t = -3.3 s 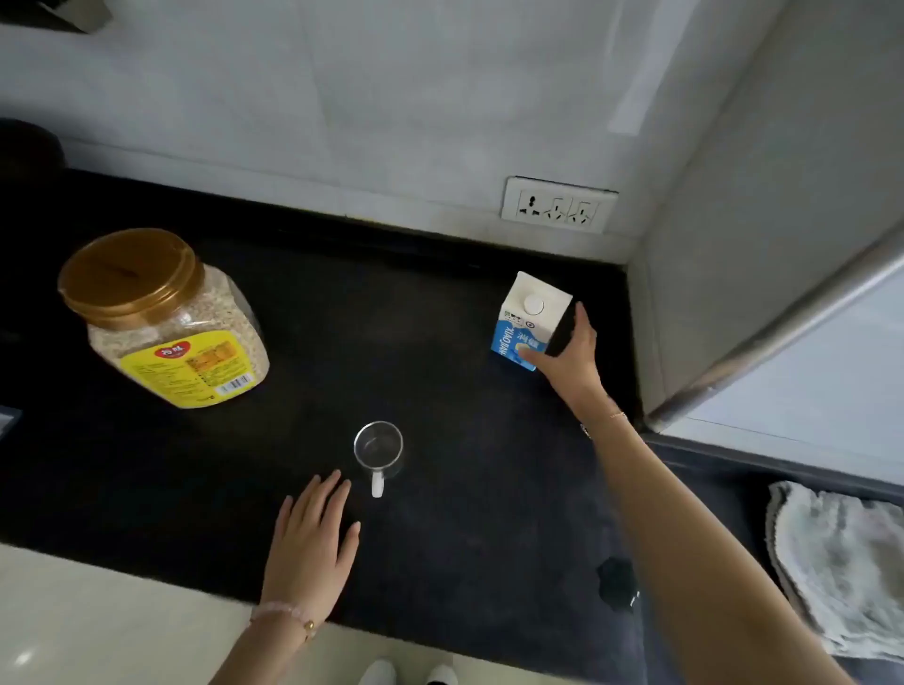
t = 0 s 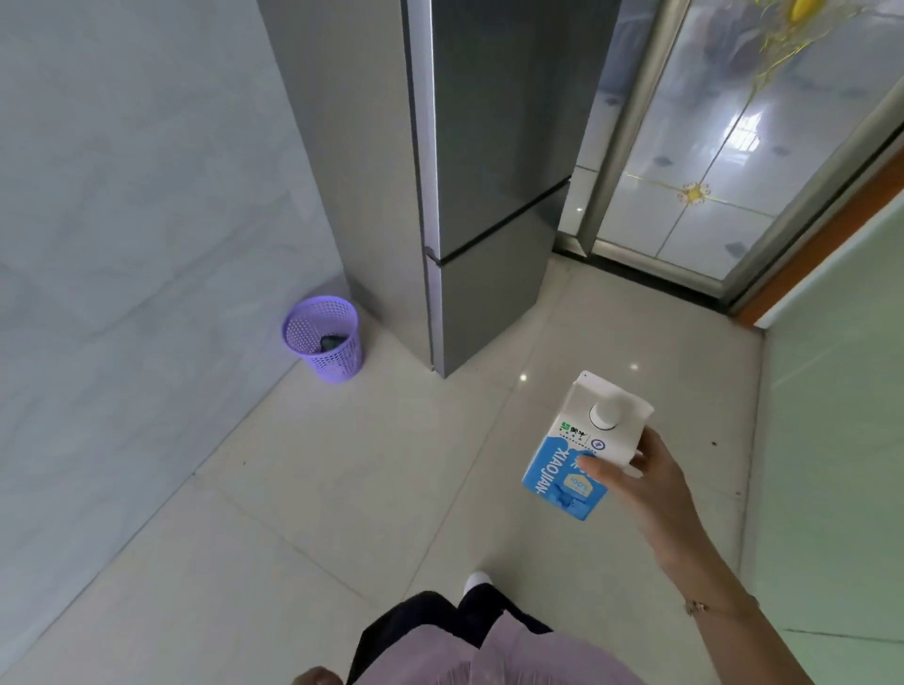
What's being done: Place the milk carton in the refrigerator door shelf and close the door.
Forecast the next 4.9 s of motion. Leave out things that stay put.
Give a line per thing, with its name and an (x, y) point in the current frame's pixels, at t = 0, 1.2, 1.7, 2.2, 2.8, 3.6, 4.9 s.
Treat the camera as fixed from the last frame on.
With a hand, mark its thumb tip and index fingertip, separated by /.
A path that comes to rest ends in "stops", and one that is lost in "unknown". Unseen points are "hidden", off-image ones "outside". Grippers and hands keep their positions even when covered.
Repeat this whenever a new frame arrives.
blue and white milk carton: hidden (517, 127) (545, 138) (597, 133) (748, 130) (792, 73) outside
grey upper refrigerator door: (508, 113) outside outside outside outside outside outside

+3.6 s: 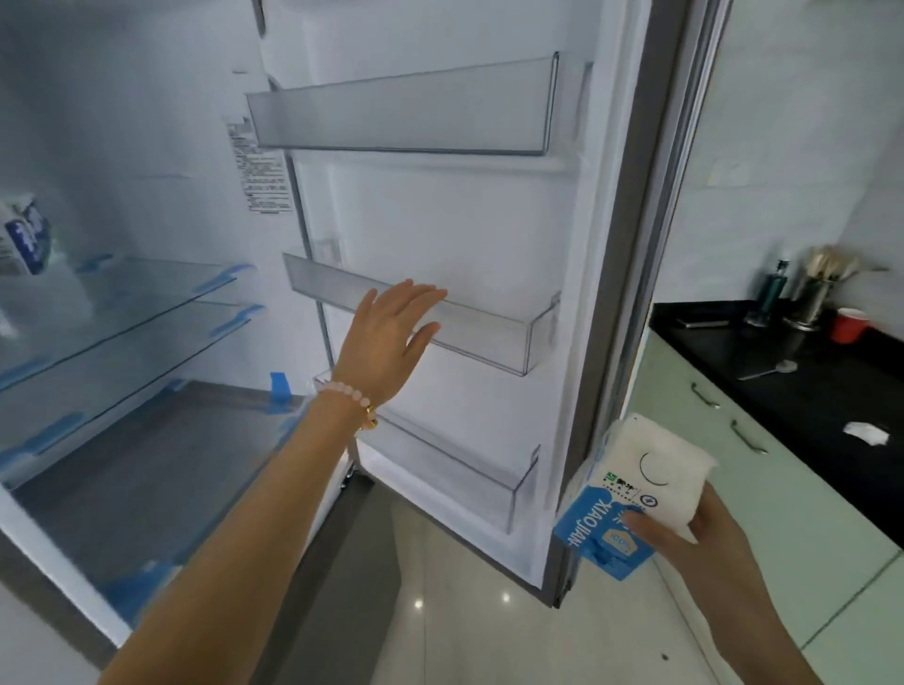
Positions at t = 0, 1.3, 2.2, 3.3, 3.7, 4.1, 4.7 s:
blue and white milk carton: (633, 496) (420, 176) (412, 216) (401, 233) (401, 233) (401, 233) hidden
grey upper refrigerator door: (452, 282) (476, 225) (479, 210) (476, 229) (482, 240) (502, 260) (346, 299)
left hand: (433, 322)/(439, 292) (380, 266)/(373, 257) (385, 265)/(380, 258) (367, 264)/(363, 264) (360, 272)/(350, 250) (570, 407)/(552, 381) (503, 500)/(375, 497)
right hand: (626, 513)/(646, 470) (447, 209)/(469, 178) (423, 238)/(436, 217) (636, 214)/(665, 197) (664, 199)/(641, 215) (665, 239)/(659, 240) (465, 408)/(448, 337)

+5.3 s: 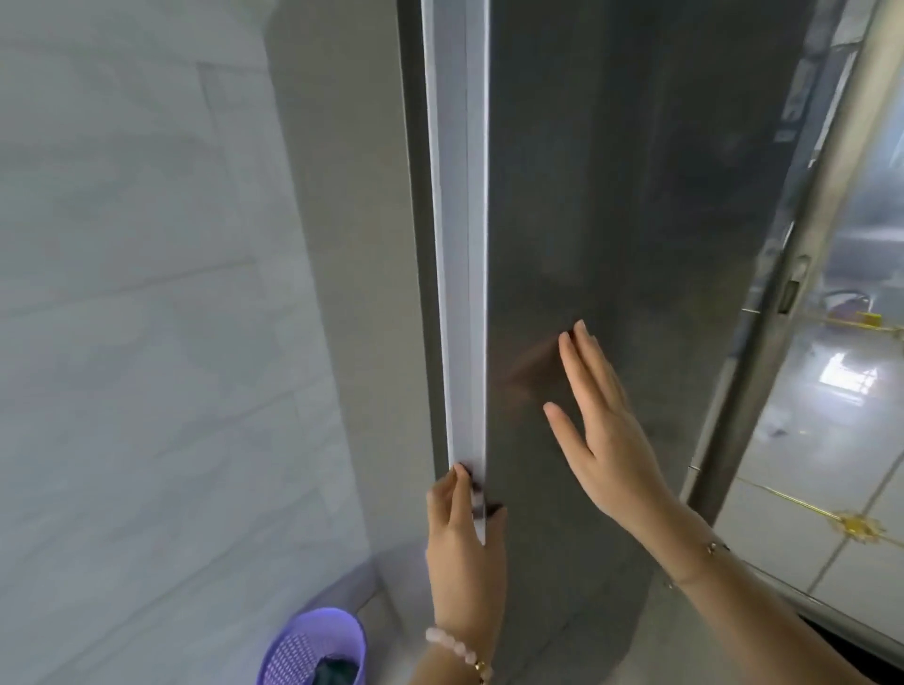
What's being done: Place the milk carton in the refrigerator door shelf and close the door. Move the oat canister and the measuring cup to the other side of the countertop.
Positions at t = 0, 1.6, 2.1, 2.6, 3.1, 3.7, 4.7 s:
grey upper refrigerator door: (607, 311) (665, 640) stops
left hand: (501, 507)/(466, 457) outside unknown

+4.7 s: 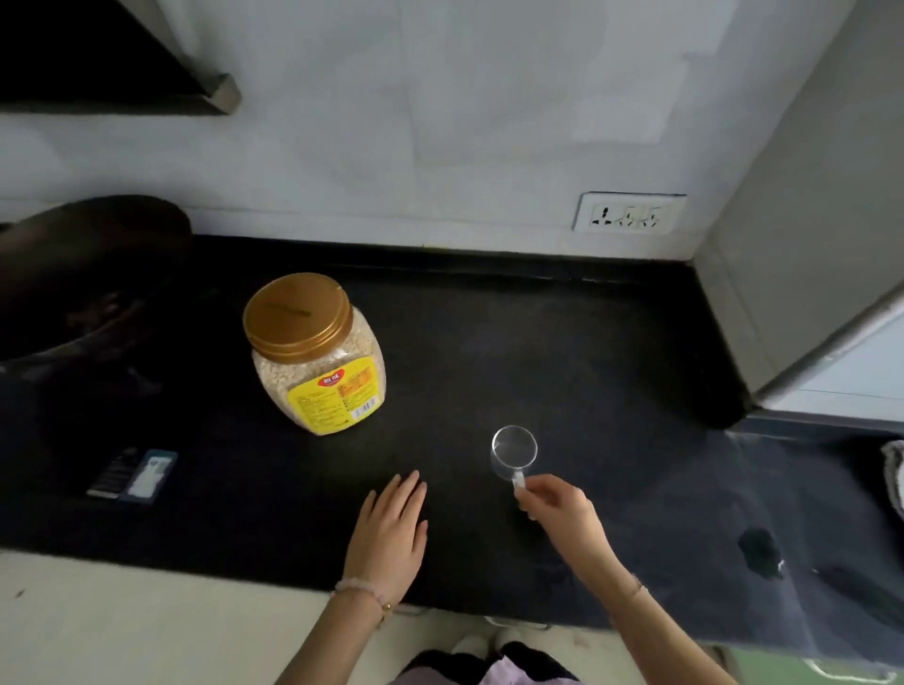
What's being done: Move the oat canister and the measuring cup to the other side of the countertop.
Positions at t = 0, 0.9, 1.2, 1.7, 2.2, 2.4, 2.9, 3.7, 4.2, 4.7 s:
oat canister with gold lid and yellow label: (316, 357) (319, 358) (325, 366) (333, 372) (320, 470) (293, 565) outside hidden hidden hidden
small clear measuring cup with handle: (514, 453) (522, 432) (521, 434) (525, 441) (518, 441) (488, 467) outside outside outside outside
left hand: (424, 533)/(423, 500) (339, 388)/(275, 325) (342, 403)/(265, 343) (361, 406)/(278, 357) (346, 490)/(254, 440) (341, 595)/(214, 559) outside unknown
right hand: (517, 490)/(514, 492) (534, 459)/(523, 468) (533, 461)/(522, 472) (536, 470)/(525, 480) (536, 473)/(523, 488) (517, 497)/(507, 518) outside outside outside outside

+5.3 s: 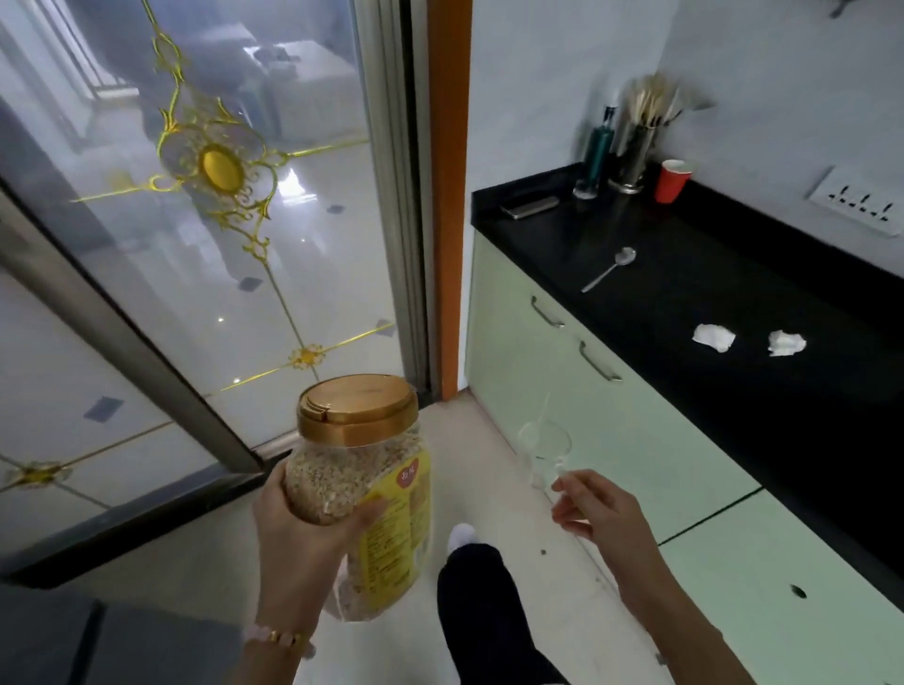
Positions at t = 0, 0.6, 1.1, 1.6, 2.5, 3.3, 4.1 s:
oat canister with gold lid and yellow label: (362, 494) (458, 212) (542, 136) (596, 132) (711, 148) (728, 166) (730, 171)
small clear measuring cup with handle: (544, 452) (570, 238) (622, 180) (667, 175) (748, 199) (764, 210) (770, 223)
left hand: (388, 513)/(306, 444) (468, 233)/(424, 210) (544, 153)/(533, 138) (594, 148)/(590, 134) (700, 168)/(701, 148) (709, 197)/(698, 172) (704, 201)/(701, 175)
right hand: (563, 478)/(552, 496) (579, 259)/(566, 263) (623, 202)/(610, 201) (667, 198)/(654, 196) (743, 221)/(731, 218) (760, 232)/(748, 229) (766, 243)/(758, 241)

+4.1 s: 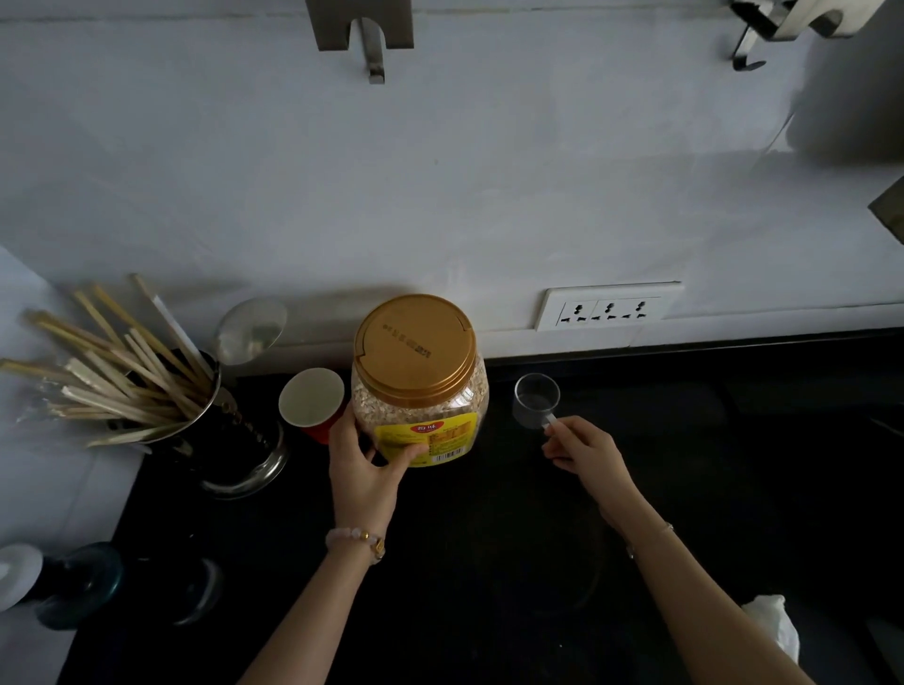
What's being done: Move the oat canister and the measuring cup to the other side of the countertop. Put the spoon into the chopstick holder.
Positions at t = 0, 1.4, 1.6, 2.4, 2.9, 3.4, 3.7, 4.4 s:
long metal spoon: outside outside outside outside outside (418, 659) (292, 485) (183, 343)
left hand: (427, 446)/(370, 393) (363, 588)/(370, 561) outside/(353, 671) outside outside outside outside/(299, 684) outside/(296, 661)
right hand: (555, 429)/(543, 431) (591, 547)/(578, 529) (586, 666)/(573, 642) outside outside outside/(395, 635) (256, 502)/(256, 468) (172, 357)/(184, 365)

